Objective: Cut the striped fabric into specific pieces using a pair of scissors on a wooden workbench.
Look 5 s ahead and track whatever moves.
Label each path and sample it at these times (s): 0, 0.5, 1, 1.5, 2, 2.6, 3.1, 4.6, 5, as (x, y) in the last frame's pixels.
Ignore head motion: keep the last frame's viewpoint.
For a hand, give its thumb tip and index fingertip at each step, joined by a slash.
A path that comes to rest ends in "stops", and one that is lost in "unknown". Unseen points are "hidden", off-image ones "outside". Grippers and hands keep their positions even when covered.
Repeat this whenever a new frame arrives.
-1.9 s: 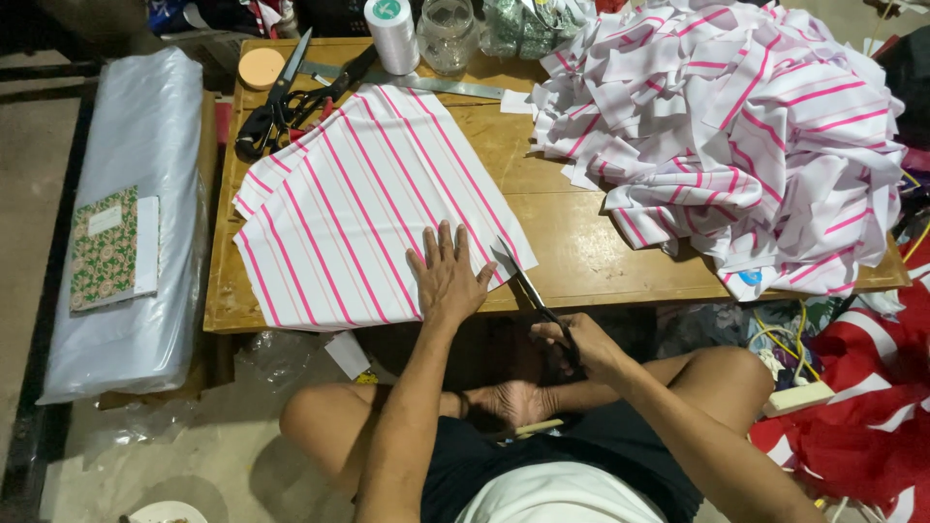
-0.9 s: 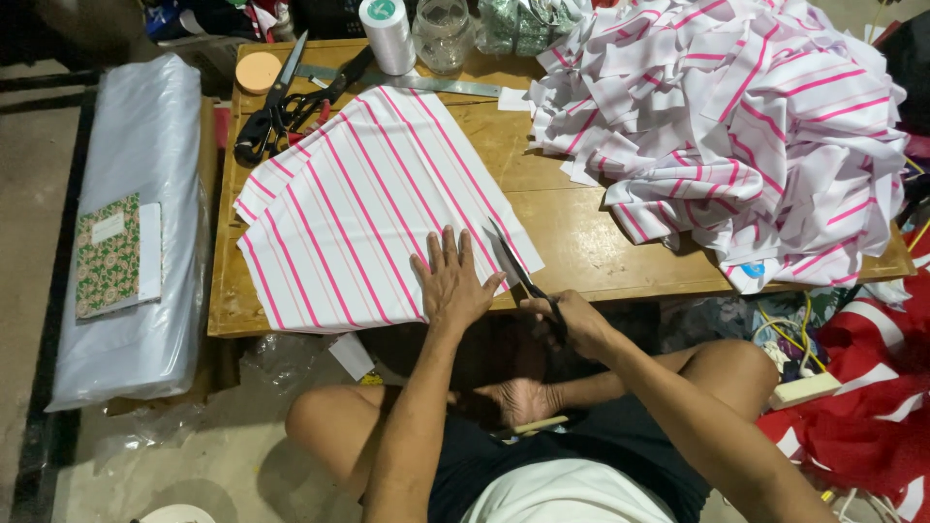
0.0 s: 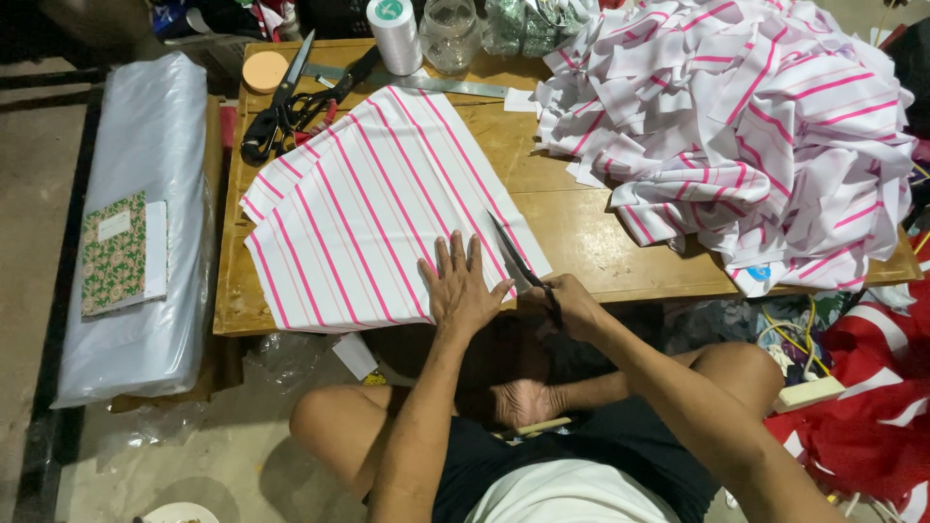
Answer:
black-handled tailor's scissors: (530, 276) (530, 277) (516, 252) (511, 247) (509, 240) (500, 223) (495, 210) (517, 263) (528, 277)
pink-striped white fabric panel: (384, 216) (383, 219) (384, 217) (383, 218) (385, 220) (386, 222) (386, 220) (397, 247) (394, 261)
left hand: (512, 282)/(475, 237) (514, 285)/(479, 238) (498, 295)/(481, 237) (490, 301)/(483, 239) (498, 307)/(483, 242) (506, 299)/(484, 241) (508, 294)/(483, 265) (498, 280)/(481, 259) (479, 263)/(449, 223)
right hand: (516, 290)/(532, 304) (520, 297)/(536, 313) (502, 265)/(516, 281) (496, 257)/(512, 277) (491, 256)/(509, 275) (488, 238)/(506, 257) (479, 217)/(497, 237) (515, 281)/(520, 294) (518, 295)/(535, 312)

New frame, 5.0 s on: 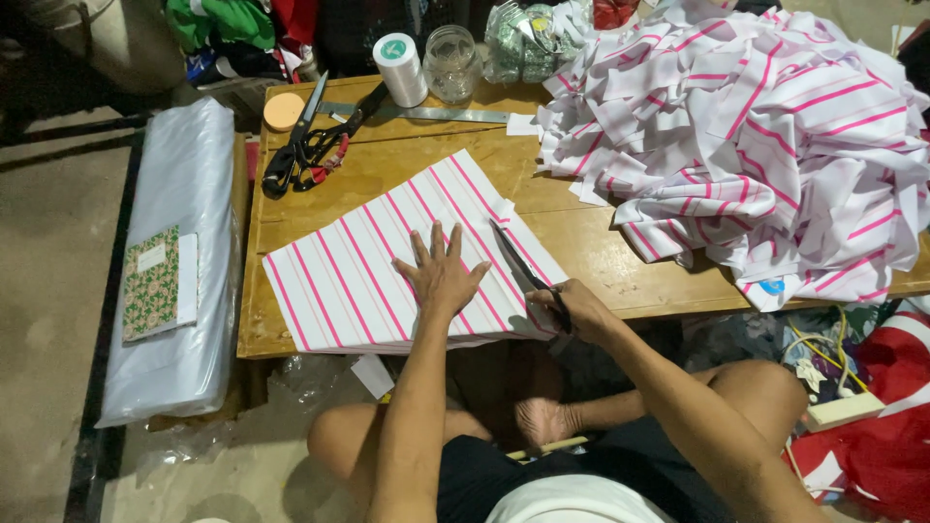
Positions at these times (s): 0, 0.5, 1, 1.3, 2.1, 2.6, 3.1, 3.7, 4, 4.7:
black-handled tailor's scissors: (533, 278) (527, 275) (530, 279) (517, 265) (512, 259) (506, 249) (509, 258) (510, 258) (501, 244) (497, 234)
right hand: (524, 295)/(542, 310) (517, 293)/(538, 306) (526, 298)/(541, 311) (506, 280)/(526, 296) (506, 275)/(523, 288) (499, 264)/(515, 278) (500, 274)/(518, 291) (505, 275)/(517, 290) (493, 251)/(508, 267) (491, 242)/(506, 259)

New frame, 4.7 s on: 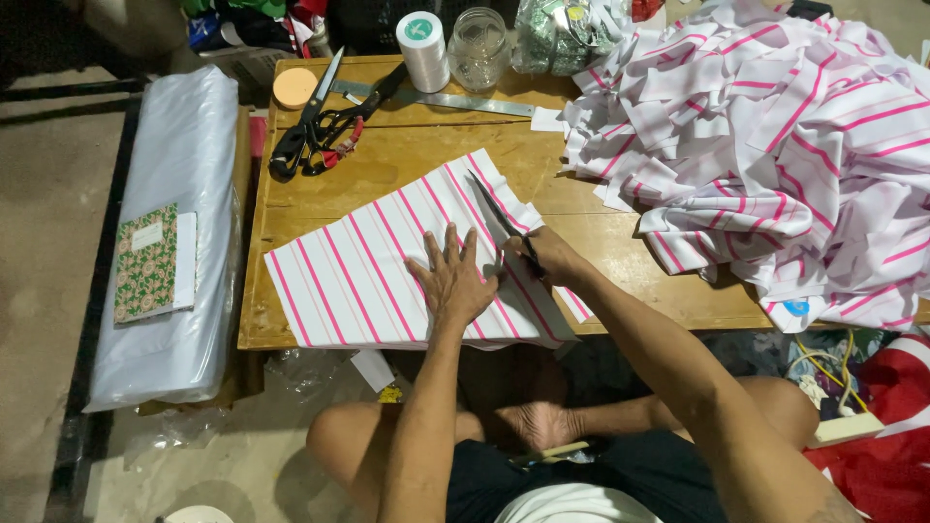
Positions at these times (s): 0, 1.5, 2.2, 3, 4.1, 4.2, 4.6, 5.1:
black-handled tailor's scissors: (510, 230) (496, 198) (497, 192) (465, 281) (460, 260) (469, 260) (507, 271) (487, 266)
left hand: (495, 280)/(472, 231) (503, 272)/(473, 230) (503, 274)/(472, 233) (498, 227)/(481, 194) (433, 241)/(422, 221) (408, 275)/(371, 251) (418, 269)/(386, 239) (413, 241)/(384, 211)
right hand: (503, 238)/(517, 255) (485, 209)/(503, 226) (486, 203)/(503, 218) (481, 304)/(489, 298) (474, 286)/(488, 283) (484, 285)/(496, 282) (522, 298)/(535, 291) (528, 283)/(526, 275)

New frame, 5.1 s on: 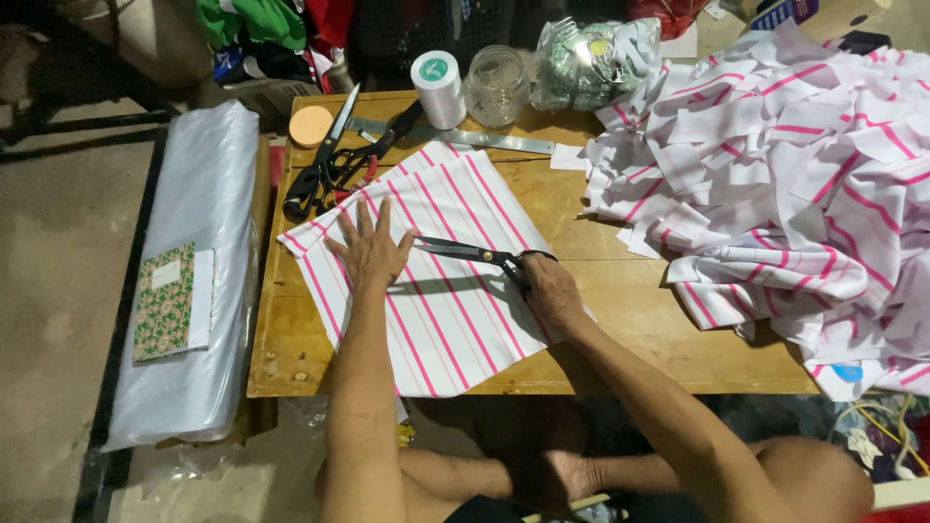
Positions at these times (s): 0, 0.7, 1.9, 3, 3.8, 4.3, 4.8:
black-handled tailor's scissors: (484, 256) (561, 263) (585, 357) (583, 360) (574, 346) (571, 341) (568, 336)
pink-striped white fabric panel: (424, 267) (416, 247) stops
left hand: (411, 231)/(384, 201) (523, 300)/(505, 255) (535, 305)/(510, 265) (542, 313)/(511, 266) (539, 315)/(514, 269) stops
right hand: (524, 273)/(522, 265) (546, 304)/(564, 301) (578, 387)/(596, 405) (576, 398)/(598, 413) (558, 366)/(581, 389) (563, 369)/(585, 389) (560, 359)/(583, 378)

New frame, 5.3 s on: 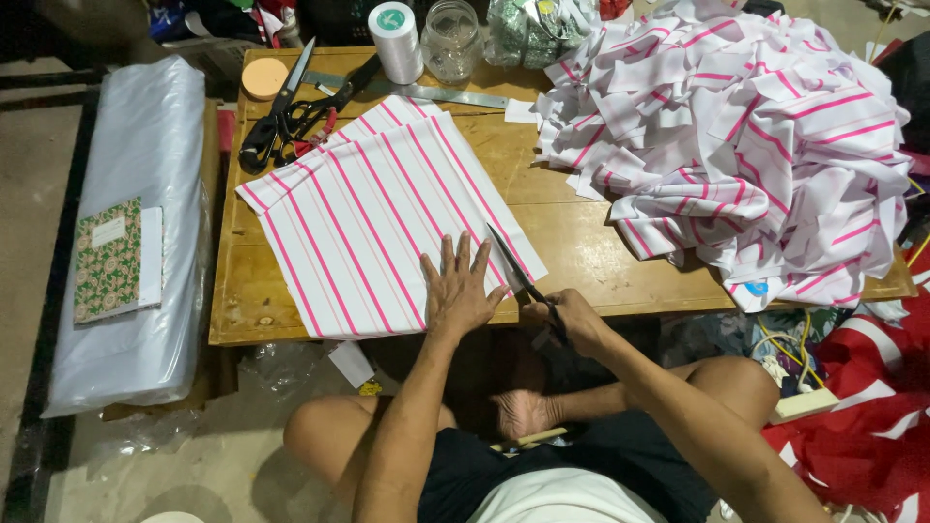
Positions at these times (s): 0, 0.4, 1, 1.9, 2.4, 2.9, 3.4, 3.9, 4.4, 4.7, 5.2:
black-handled tailor's scissors: (530, 289) (521, 271) (510, 259) (498, 241) (494, 231) (487, 220) (488, 215) (495, 237) (518, 264) stops
left hand: (510, 286)/(487, 243) (512, 288)/(488, 243) (501, 298)/(487, 248) (493, 307)/(486, 253) (497, 302)/(484, 256) (499, 299)/(480, 268) (503, 297)/(483, 273) (521, 324)/(499, 296) (474, 244)/(447, 208) stops
right hand: (520, 304)/(538, 322) (511, 285)/(527, 304) (497, 273)/(515, 292) (487, 255)/(504, 274) (481, 244)/(499, 263) (471, 231)/(489, 250) (467, 230)/(488, 243) (487, 251)/(501, 269) (512, 283)/(529, 298) stops

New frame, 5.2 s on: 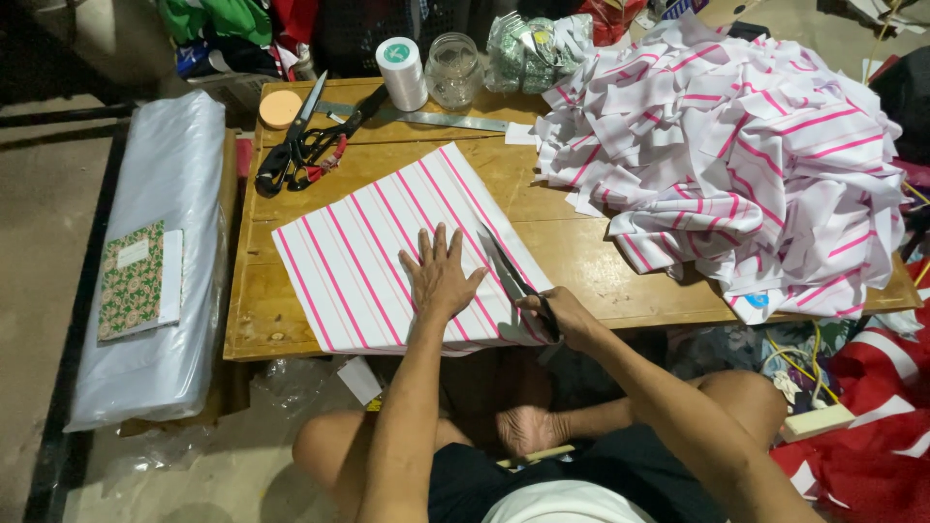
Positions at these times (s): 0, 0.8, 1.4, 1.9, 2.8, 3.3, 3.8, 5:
black-handled tailor's scissors: (520, 285) (519, 280) (512, 268) (506, 258) (493, 239) (488, 229) (481, 218) (468, 196)
left hand: (485, 270)/(458, 232) (487, 274)/(460, 234) (487, 277)/(460, 236) (489, 278)/(462, 237) (476, 288)/(461, 239) (478, 288)/(461, 240) (481, 284)/(461, 239) (487, 277)/(459, 246)
right hand: (515, 299)/(531, 315) (510, 295)/(527, 310) (504, 284)/(520, 296) (498, 274)/(513, 286) (480, 248)/(498, 264) (479, 237)/(495, 255) (462, 230)/(481, 248) (458, 208)/(475, 224)

